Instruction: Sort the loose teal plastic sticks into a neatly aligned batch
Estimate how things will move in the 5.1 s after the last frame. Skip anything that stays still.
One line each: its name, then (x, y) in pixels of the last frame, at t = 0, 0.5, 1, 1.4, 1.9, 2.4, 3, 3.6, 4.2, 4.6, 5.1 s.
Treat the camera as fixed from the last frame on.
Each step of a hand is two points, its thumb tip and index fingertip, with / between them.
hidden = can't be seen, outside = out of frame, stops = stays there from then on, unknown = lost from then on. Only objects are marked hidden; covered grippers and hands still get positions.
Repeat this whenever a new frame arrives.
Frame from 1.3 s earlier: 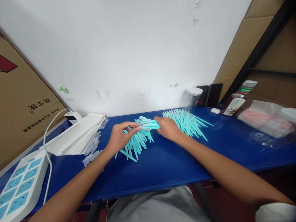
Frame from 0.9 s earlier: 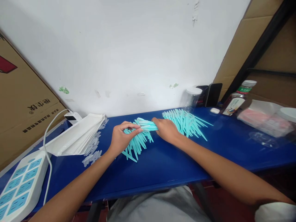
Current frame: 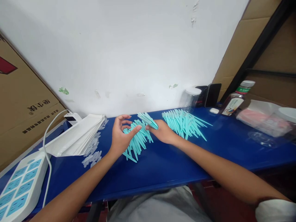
large bundle of teal plastic sticks: (148, 120) (139, 130) (131, 127) (132, 126) (134, 126) (134, 127) (131, 128) (130, 126) stops
small bunch of teal plastic sticks: hidden hidden hidden hidden hidden hidden (144, 122) (157, 120) (164, 120) (165, 121) (164, 119)
left hand: (140, 127)/(133, 116) (149, 136)/(157, 137) (139, 124)/(146, 128) (140, 125)/(145, 126) (143, 128)/(147, 126) (142, 128)/(146, 127) (143, 128)/(144, 133) (139, 125)/(141, 128) stops
right hand: (147, 128)/(150, 131) (134, 153)/(141, 160) (140, 136)/(151, 144) (142, 134)/(151, 142) (142, 139)/(150, 143) (140, 138)/(150, 143) (143, 135)/(153, 139) (155, 125)/(161, 129) (165, 126)/(170, 133) (165, 124)/(171, 133) (165, 124)/(168, 125)

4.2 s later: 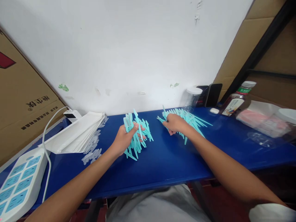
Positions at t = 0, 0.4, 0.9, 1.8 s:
right hand: (165, 125)/(170, 132) (165, 123)/(171, 132) (165, 123)/(168, 124) (160, 126)/(163, 124)

